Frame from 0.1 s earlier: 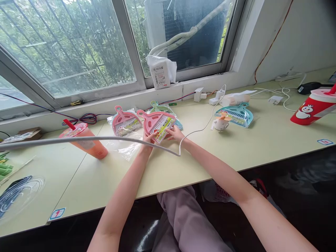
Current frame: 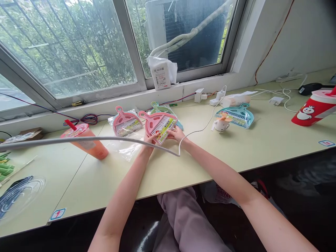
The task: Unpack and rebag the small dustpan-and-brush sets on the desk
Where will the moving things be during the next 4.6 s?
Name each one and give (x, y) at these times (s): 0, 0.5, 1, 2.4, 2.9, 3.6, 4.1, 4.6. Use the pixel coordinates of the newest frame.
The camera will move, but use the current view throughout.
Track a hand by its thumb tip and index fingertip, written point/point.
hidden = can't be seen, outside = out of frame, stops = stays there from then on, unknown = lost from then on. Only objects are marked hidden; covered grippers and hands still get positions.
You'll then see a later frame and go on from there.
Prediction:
pink dustpan and brush set: (158, 125) (165, 122) (172, 121) (157, 130) (156, 124) (161, 121) stops
colorful paper label card: (166, 130) (170, 125) (177, 124) (166, 131) (165, 128) stops
clear plastic bag: (126, 148) (126, 148) (126, 142) (130, 130) (136, 121) (156, 114) stops
left hand: (160, 133)/(154, 124) (139, 128)/(134, 126) (148, 138)/(148, 135) (138, 128)/(140, 123) (147, 130)/(138, 120) (157, 129)/(149, 122) (155, 127)/(158, 123) (159, 131)/(156, 126)
right hand: (165, 130)/(168, 127) (169, 127)/(174, 123) (178, 126)/(181, 123) (165, 134)/(166, 127) (164, 131)/(167, 125) (166, 129)/(171, 125) stops

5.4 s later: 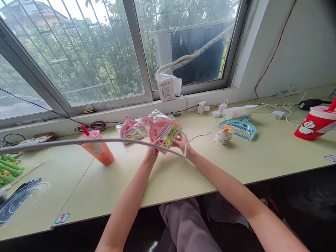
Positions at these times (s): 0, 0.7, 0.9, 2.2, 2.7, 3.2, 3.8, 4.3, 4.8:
pink dustpan and brush set: (163, 131) (166, 129) (165, 130) (167, 130) (168, 129) (166, 129) (172, 128) (166, 126) (171, 127)
colorful paper label card: (170, 137) (173, 135) (171, 136) (173, 137) (173, 136) (172, 136) (177, 137) (173, 135) (177, 134)
clear plastic bag: (161, 125) (165, 124) (164, 125) (166, 127) (167, 127) (166, 127) (171, 126) (165, 124) (171, 126)
left hand: (161, 137)/(162, 134) (166, 139)/(162, 132) (160, 136)/(159, 132) (165, 138)/(157, 132) (166, 137)/(160, 132) (164, 138)/(155, 132) (172, 142)/(160, 130) (167, 139)/(153, 128) (167, 138)/(168, 135)
right hand: (170, 140)/(173, 134) (173, 137)/(176, 132) (173, 138)/(176, 132) (173, 137)/(177, 134) (173, 137)/(177, 134) (172, 138)/(176, 135) (178, 132)/(178, 134) (172, 136)/(174, 133) (175, 135)/(177, 133)

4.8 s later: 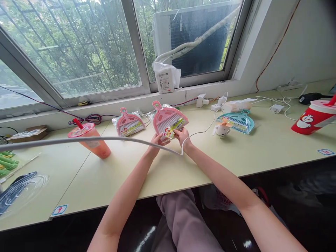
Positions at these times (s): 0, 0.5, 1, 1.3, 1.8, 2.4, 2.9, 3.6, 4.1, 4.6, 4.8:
pink dustpan and brush set: (169, 120) (166, 122) (171, 123) (160, 124) (160, 126) (163, 127) (158, 129) (159, 128) (159, 127) (162, 127) (161, 126)
colorful paper label card: (174, 128) (172, 128) (181, 125) (171, 124) (173, 127) (175, 130) (168, 128) (171, 127) (170, 131) (172, 130) (172, 129)
clear plastic bag: (168, 119) (165, 121) (170, 123) (160, 124) (160, 126) (164, 128) (158, 129) (159, 128) (159, 127) (162, 127) (161, 126)
left hand: (164, 132)/(165, 129) (156, 127)/(160, 126) (167, 132)/(169, 130) (158, 130)/(159, 128) (154, 131)/(158, 129) (158, 132)/(161, 129) (152, 133)/(156, 129) (154, 132)/(159, 129) (155, 132)/(158, 128) (157, 132)/(160, 128) (158, 131)/(159, 126)

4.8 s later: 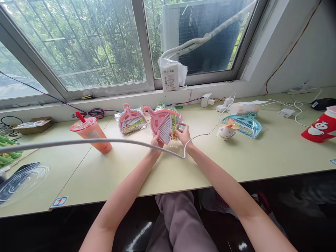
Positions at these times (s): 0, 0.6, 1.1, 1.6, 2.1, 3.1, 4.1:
colorful paper label card: (175, 127) (173, 129) (173, 130) (171, 129) (170, 128) (169, 128) (166, 127)
left hand: (161, 129)/(162, 124) (161, 129)/(162, 124) (167, 133)/(161, 123) (164, 132)/(165, 126) (159, 127)/(163, 123) (163, 132)/(161, 129) (155, 132)/(156, 131)
right hand: (174, 129)/(179, 125) (168, 130)/(170, 131) (169, 132)/(171, 130) (169, 128)/(171, 129) (169, 129)/(170, 131) (175, 125)/(172, 129) (183, 126)/(176, 123)

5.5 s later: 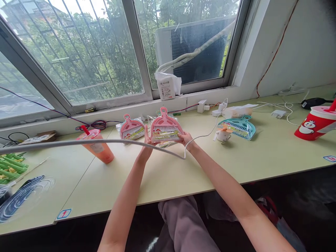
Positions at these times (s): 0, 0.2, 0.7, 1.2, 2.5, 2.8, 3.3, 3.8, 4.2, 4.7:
pink dustpan and brush set: (165, 128) (164, 129) (164, 130) (170, 128) hidden (243, 121) stops
colorful paper label card: (165, 137) (164, 136) (163, 138) (170, 138) hidden (239, 125) stops
clear plastic bag: (165, 130) (164, 130) (164, 131) (170, 129) hidden (241, 121) stops
small white and orange figurine: (223, 134) (223, 134) (223, 134) (223, 134) (223, 134) (223, 134) (223, 134) (209, 123) (195, 112) (194, 111)
left hand: (157, 137)/(152, 126) (160, 136)/(148, 126) (153, 135)/(152, 130) (160, 135)/(157, 129) (171, 140)/(172, 143) (171, 141)/(173, 143) (172, 141)/(174, 144) (175, 147)/(176, 149) stops

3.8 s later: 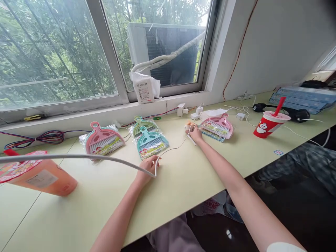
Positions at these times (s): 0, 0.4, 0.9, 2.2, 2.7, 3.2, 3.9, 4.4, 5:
small white and orange figurine: (190, 129) (175, 117) stops
teal dustpan and brush set: (151, 143) (151, 143) (151, 143) (146, 143) (139, 139) (144, 141) (148, 151) (154, 153) (165, 136)
colorful paper label card: (154, 150) (154, 150) (154, 150) (148, 152) (144, 150) (152, 150) (158, 153) (165, 155) (170, 142)
clear plastic bag: (152, 144) (152, 144) (152, 144) (147, 144) (140, 141) (144, 144) (130, 148) (128, 154) (106, 150)
left hand: (159, 160)/(161, 161) (158, 161)/(161, 163) (158, 161)/(162, 163) (140, 153)/(137, 154) (137, 151)/(133, 148) (135, 150)/(140, 148) (118, 146)/(123, 144) (125, 152)/(124, 152) (113, 152)/(118, 157)
right hand: (186, 132)/(192, 127) (173, 122)/(178, 117) (176, 121)/(182, 116) (162, 148)/(159, 138) (148, 149)/(148, 154) (153, 145)/(155, 143) (155, 148)/(155, 143) (161, 149)/(160, 142) (171, 138)/(174, 136)

